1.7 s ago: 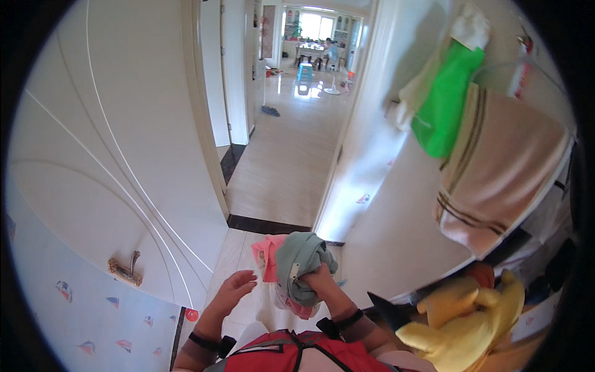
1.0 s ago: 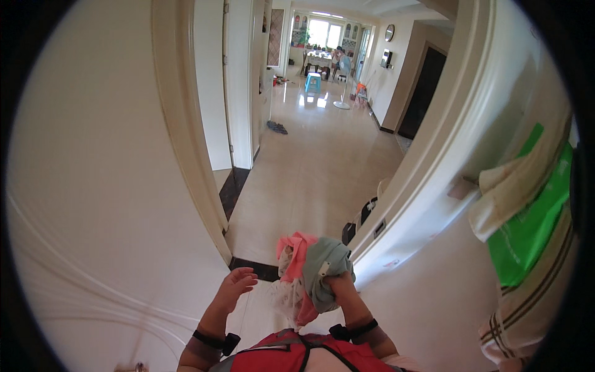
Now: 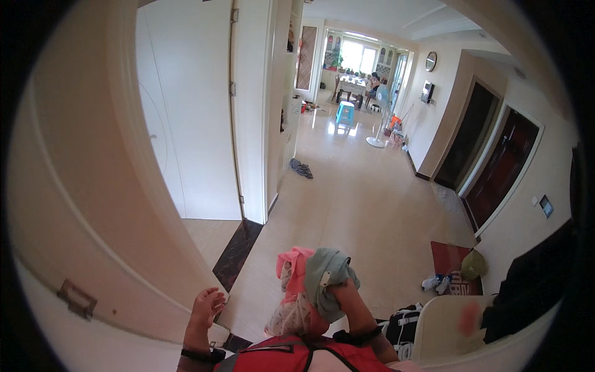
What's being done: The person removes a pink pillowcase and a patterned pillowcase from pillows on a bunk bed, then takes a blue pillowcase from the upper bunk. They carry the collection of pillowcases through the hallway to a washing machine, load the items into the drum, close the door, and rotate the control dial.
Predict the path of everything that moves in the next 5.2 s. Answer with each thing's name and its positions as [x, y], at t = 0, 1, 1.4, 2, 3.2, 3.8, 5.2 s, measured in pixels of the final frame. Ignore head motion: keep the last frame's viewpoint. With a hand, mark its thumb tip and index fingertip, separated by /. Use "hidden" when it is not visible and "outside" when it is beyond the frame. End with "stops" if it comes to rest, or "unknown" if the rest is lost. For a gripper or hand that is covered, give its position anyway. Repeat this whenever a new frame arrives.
bundle of pink, blue and patterned pillowcases: [311, 288] [268, 176] [233, 170] [169, 167] [90, 202] [56, 255] hidden
left hand: [218, 292]/[220, 288] [233, 199]/[234, 200] [204, 185]/[205, 187] [158, 188]/[159, 191] [91, 232]/[92, 235] [68, 289]/[71, 294] unknown
right hand: [324, 286]/[327, 271] [271, 180]/[267, 172] [239, 165]/[234, 160] [174, 160]/[169, 159] [92, 194]/[87, 196] [54, 249]/[51, 253] unknown

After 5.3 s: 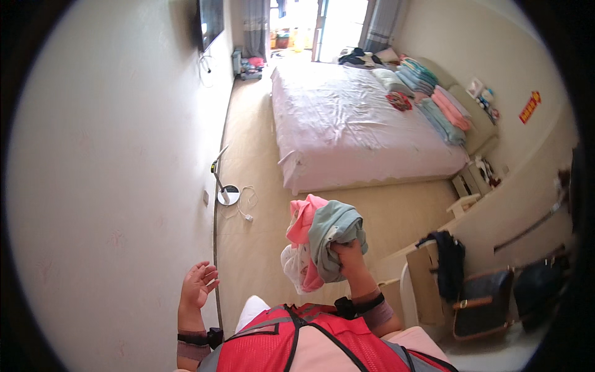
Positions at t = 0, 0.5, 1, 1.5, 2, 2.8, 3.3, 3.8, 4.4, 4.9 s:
bundle of pink, blue and patterned pillowcases: [321, 240] [299, 158] [289, 112] [282, 89] [283, 70] [273, 51] [282, 46] [279, 37] [281, 33] [294, 32]
left hand: [201, 267]/[206, 263] [204, 175]/[207, 174] [211, 127]/[213, 127] [211, 111]/[213, 113] [228, 73]/[229, 74] [232, 60]/[233, 61] [243, 42]/[244, 43] [237, 42]/[238, 43] [250, 34]/[251, 35] [268, 30]/[268, 31]
right hand: [329, 245]/[335, 227] [313, 160]/[317, 150] [297, 109]/[300, 105] [288, 86]/[289, 84] [289, 67]/[292, 66] [279, 50]/[280, 49] [285, 44]/[289, 44] [281, 35]/[283, 36] [285, 31]/[288, 31] [297, 30]/[300, 31]

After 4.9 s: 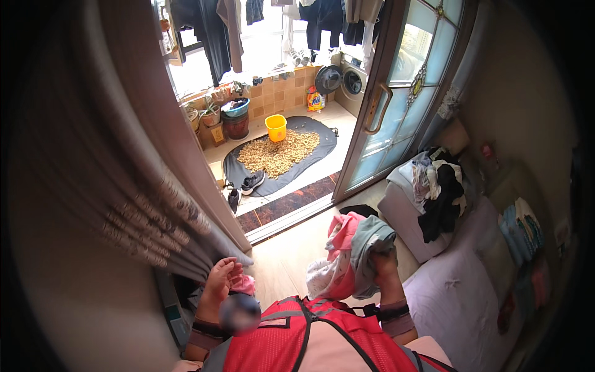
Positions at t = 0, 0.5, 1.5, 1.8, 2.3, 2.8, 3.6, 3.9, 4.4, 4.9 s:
bundle of pink, blue and patterned pillowcases: [351, 256] [354, 184] [300, 83] [298, 77] [310, 80] [336, 87] [342, 98] [344, 89] [357, 82] [357, 82]
round washing machine door: [327, 79] [327, 79] [327, 79] [327, 79] [327, 79] [327, 79] [327, 79] [327, 79] [327, 79] [342, 85]
left hand: [231, 263]/[235, 260] [263, 187]/[265, 186] [282, 95]/[295, 105] [288, 77]/[297, 84] [306, 76]/[308, 79] [336, 89]/[337, 91] [334, 96]/[334, 98] [314, 88]/[313, 90] [319, 77]/[314, 73] [341, 86]/[337, 83]
right hand: [368, 249]/[373, 237] [366, 180]/[370, 172] [313, 75]/[312, 72] [305, 78]/[304, 77] [315, 90]/[313, 90] [338, 91]/[337, 96] [346, 103]/[344, 106] [349, 89]/[348, 90] [348, 97]/[349, 99] [350, 93]/[351, 95]

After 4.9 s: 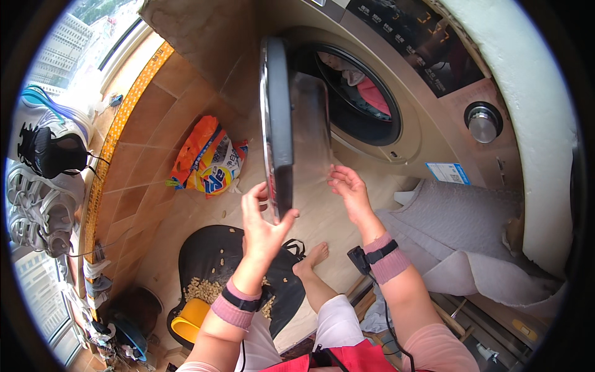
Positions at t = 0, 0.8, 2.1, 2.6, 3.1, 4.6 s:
round washing machine door: [286, 128] [343, 98] [287, 112] [253, 123] [254, 125] [267, 134]
light grey sweatpants: [377, 316] [377, 316] [377, 316] [401, 294] [396, 286] [336, 169]
left hand: [293, 213]/[266, 189] [317, 164]/[318, 149] [341, 205]/[340, 178] [341, 217]/[348, 198] [339, 207]/[345, 192] [325, 191]/[315, 165]
right hand: [335, 180]/[335, 168] [375, 194]/[385, 165] [407, 274]/[416, 267] [400, 291]/[414, 300] [402, 301]/[403, 305] [356, 133]/[335, 118]

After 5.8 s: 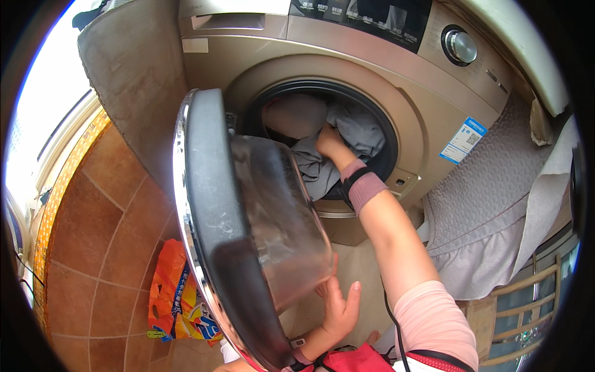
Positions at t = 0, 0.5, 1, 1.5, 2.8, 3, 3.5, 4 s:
round washing machine door: [246, 228] [246, 228] [246, 228] [246, 228] [231, 234] [230, 231] [188, 239] [175, 238]
light grey sweatpants: [337, 149] [344, 145] [359, 121] [355, 131] [355, 131] [362, 132] [348, 127] [298, 179]
left hand: [354, 284]/[331, 259] [357, 285]/[335, 260] [356, 287]/[338, 261] [386, 291]/[378, 267] [326, 289]/[317, 269] [326, 292]/[309, 271] [311, 275]/[285, 253] [287, 246]/[294, 229]
right hand: [315, 145]/[319, 132] [331, 166]/[328, 150] [318, 124]/[321, 123] [336, 304]/[324, 234] [321, 159]/[330, 141] [334, 148]/[344, 139] [332, 147]/[339, 136] [317, 259]/[307, 247]

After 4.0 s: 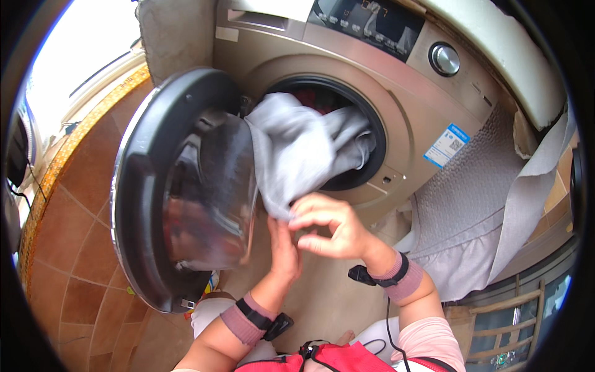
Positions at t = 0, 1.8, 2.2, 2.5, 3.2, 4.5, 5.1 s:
light grey sweatpants: [302, 151] [327, 216] [324, 221] [365, 225] [371, 230] [352, 231] [326, 241]
left hand: [282, 218]/[290, 208] [317, 220]/[311, 204] [329, 233]/[332, 222] [295, 216]/[282, 213] [331, 230]/[330, 227] [351, 265]/[341, 218] [290, 203]/[313, 200]
right hand: [307, 228]/[300, 214] [369, 216]/[370, 211] [355, 230]/[355, 205] [418, 213]/[417, 181] [436, 200]/[417, 182] [380, 213]/[379, 185] [354, 232]/[350, 211]

